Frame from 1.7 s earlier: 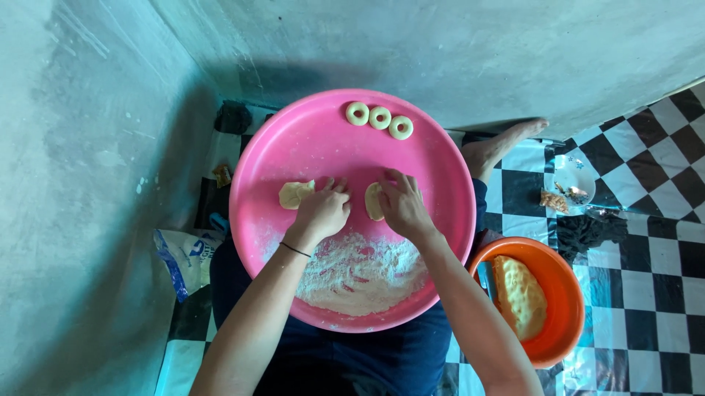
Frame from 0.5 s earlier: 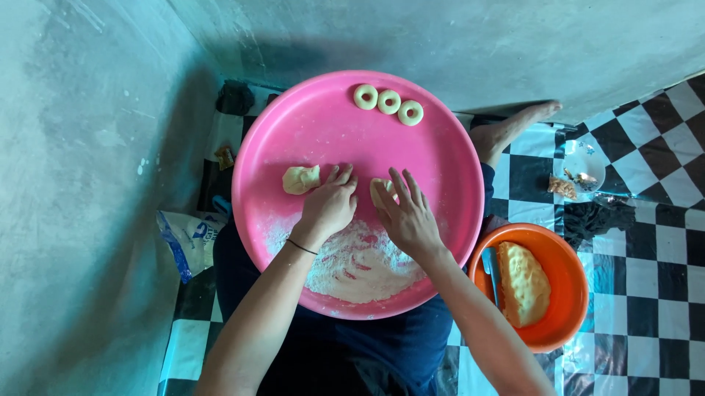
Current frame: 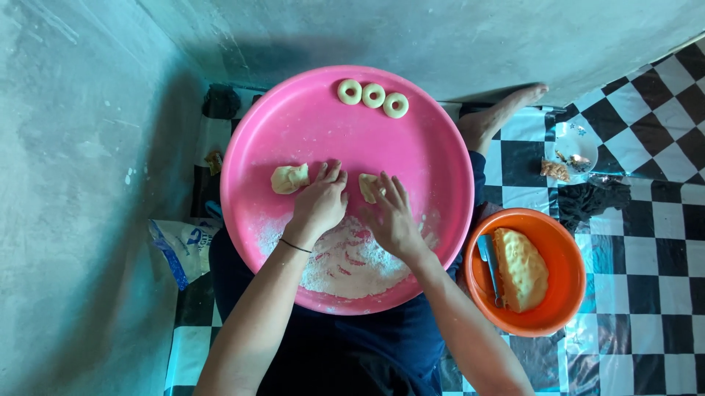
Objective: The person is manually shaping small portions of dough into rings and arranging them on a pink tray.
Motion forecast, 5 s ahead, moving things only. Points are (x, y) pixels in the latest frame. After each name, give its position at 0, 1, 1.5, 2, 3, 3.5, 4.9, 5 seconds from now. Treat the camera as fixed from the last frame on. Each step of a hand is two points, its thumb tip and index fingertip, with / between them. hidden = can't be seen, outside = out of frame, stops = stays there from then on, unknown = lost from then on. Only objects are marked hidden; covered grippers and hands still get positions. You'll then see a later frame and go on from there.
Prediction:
left hand: (345, 194)/(344, 174) (348, 195)/(345, 175) (349, 191)/(349, 169) (364, 209)/(376, 187) (352, 202)/(353, 183) (349, 213)/(357, 182) (340, 199)/(347, 180) (340, 202)/(348, 183)
right hand: (354, 208)/(366, 182) (364, 218)/(374, 185) (357, 216)/(373, 184) (374, 216)/(384, 188) (362, 211)/(373, 187) (375, 206)/(381, 181) (362, 199)/(367, 179) (359, 196)/(363, 181)

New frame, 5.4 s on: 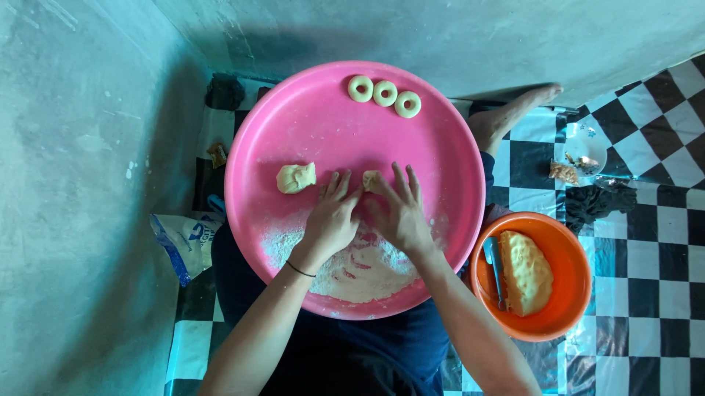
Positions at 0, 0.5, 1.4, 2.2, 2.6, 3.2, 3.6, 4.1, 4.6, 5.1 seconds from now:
left hand: (357, 215)/(362, 187) (374, 211)/(381, 180) (361, 213)/(375, 187) (368, 198)/(375, 178) (368, 207)/(364, 181) (374, 216)/(378, 183) (366, 203)/(374, 177) (373, 223)/(379, 191) (358, 190)/(365, 170) (359, 210)/(373, 184)
right hand: (363, 200)/(372, 174) (388, 201)/(388, 178) (387, 194)/(383, 171) (384, 211)/(381, 181) (387, 196)/(378, 164) (396, 210)/(398, 178) (379, 210)/(374, 182) (387, 215)/(384, 183) (380, 214)/(377, 185) (375, 218)/(377, 190)

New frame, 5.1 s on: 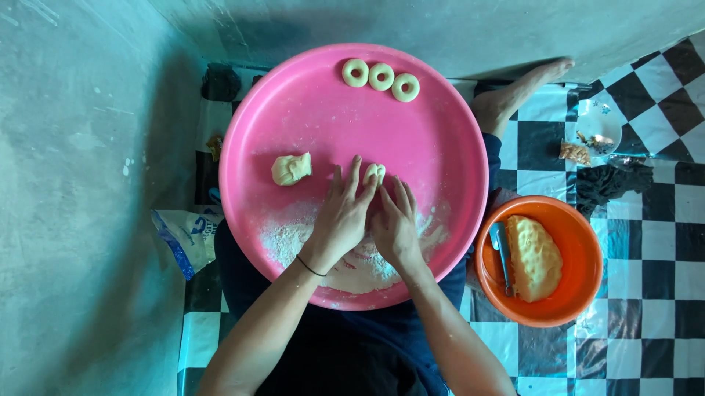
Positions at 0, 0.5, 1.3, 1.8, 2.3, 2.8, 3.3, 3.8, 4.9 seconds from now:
left hand: (361, 207)/(375, 180) (365, 220)/(375, 191) (364, 214)/(354, 193) (369, 207)/(377, 180) (355, 202)/(365, 176) (356, 199)/(364, 173) (365, 216)/(382, 184) (358, 206)/(379, 183) (356, 225)/(369, 195)
right hand: (377, 215)/(380, 186) (387, 199)/(375, 188) (396, 199)/(387, 166) (408, 198)/(394, 166) (393, 207)/(374, 188) (372, 185)/(376, 178) (384, 210)/(392, 188) (395, 210)/(379, 186) (391, 191)/(382, 163)

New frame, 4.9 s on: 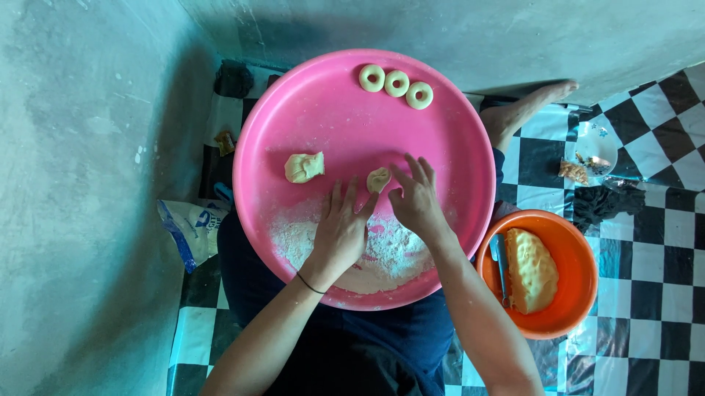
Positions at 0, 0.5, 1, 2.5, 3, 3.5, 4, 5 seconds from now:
left hand: (361, 223)/(375, 194) (362, 209)/(361, 188) (384, 211)/(388, 186) (367, 200)/(370, 176) (373, 219)/(382, 200) (369, 216)/(368, 200) (388, 215)/(392, 184) (371, 215)/(385, 187)
right hand: (397, 192)/(389, 163) (410, 202)/(385, 180) (395, 218)/(394, 183) (403, 223)/(394, 194) (401, 217)/(399, 188) (392, 209)/(382, 185) (401, 212)/(399, 179) (382, 217)/(384, 185)

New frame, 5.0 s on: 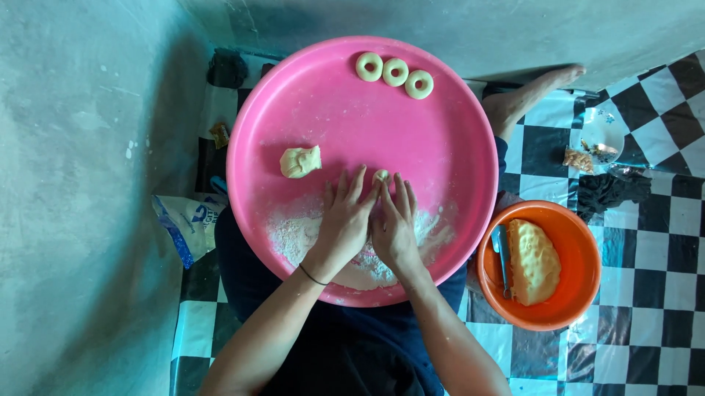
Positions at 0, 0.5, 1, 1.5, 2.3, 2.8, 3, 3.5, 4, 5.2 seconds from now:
left hand: (367, 212)/(381, 184) (347, 195)/(356, 173) (348, 196)/(354, 172) (349, 196)/(355, 173) (362, 207)/(363, 177) (370, 207)/(384, 177) (370, 203)/(384, 185) (355, 189)/(359, 171) (354, 191)/(357, 170) (345, 189)/(352, 158)
right hand: (378, 214)/(380, 181) (388, 206)/(370, 183) (377, 184)/(379, 174) (376, 195)/(380, 171) (391, 180)/(391, 173) (392, 199)/(395, 175) (391, 197)/(391, 175) (383, 186)/(391, 167) (383, 190)/(379, 175) (374, 193)/(391, 163)

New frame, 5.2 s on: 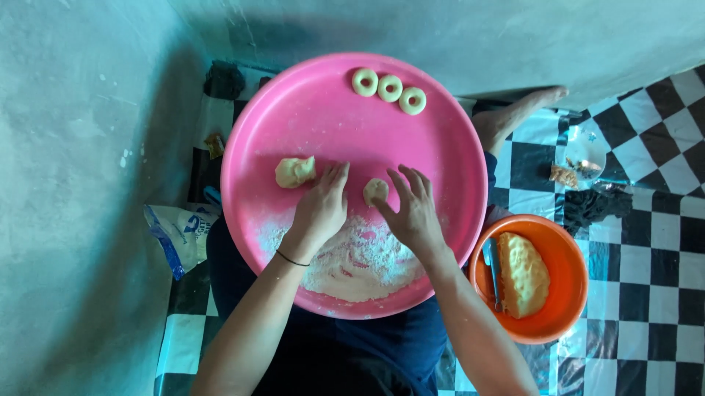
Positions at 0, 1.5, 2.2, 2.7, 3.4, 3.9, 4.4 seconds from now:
left hand: (343, 195)/(350, 165) (353, 205)/(379, 174) (354, 209)/(384, 189) (348, 215)/(355, 198) (346, 207)/(352, 190) (366, 212)/(370, 180) (364, 204)/(379, 182)
right hand: (371, 199)/(388, 170) (387, 202)/(386, 181) (377, 225)/(386, 195) (369, 200)/(386, 172) (368, 211)/(375, 185) (384, 201)/(392, 178) (389, 201)/(389, 180)

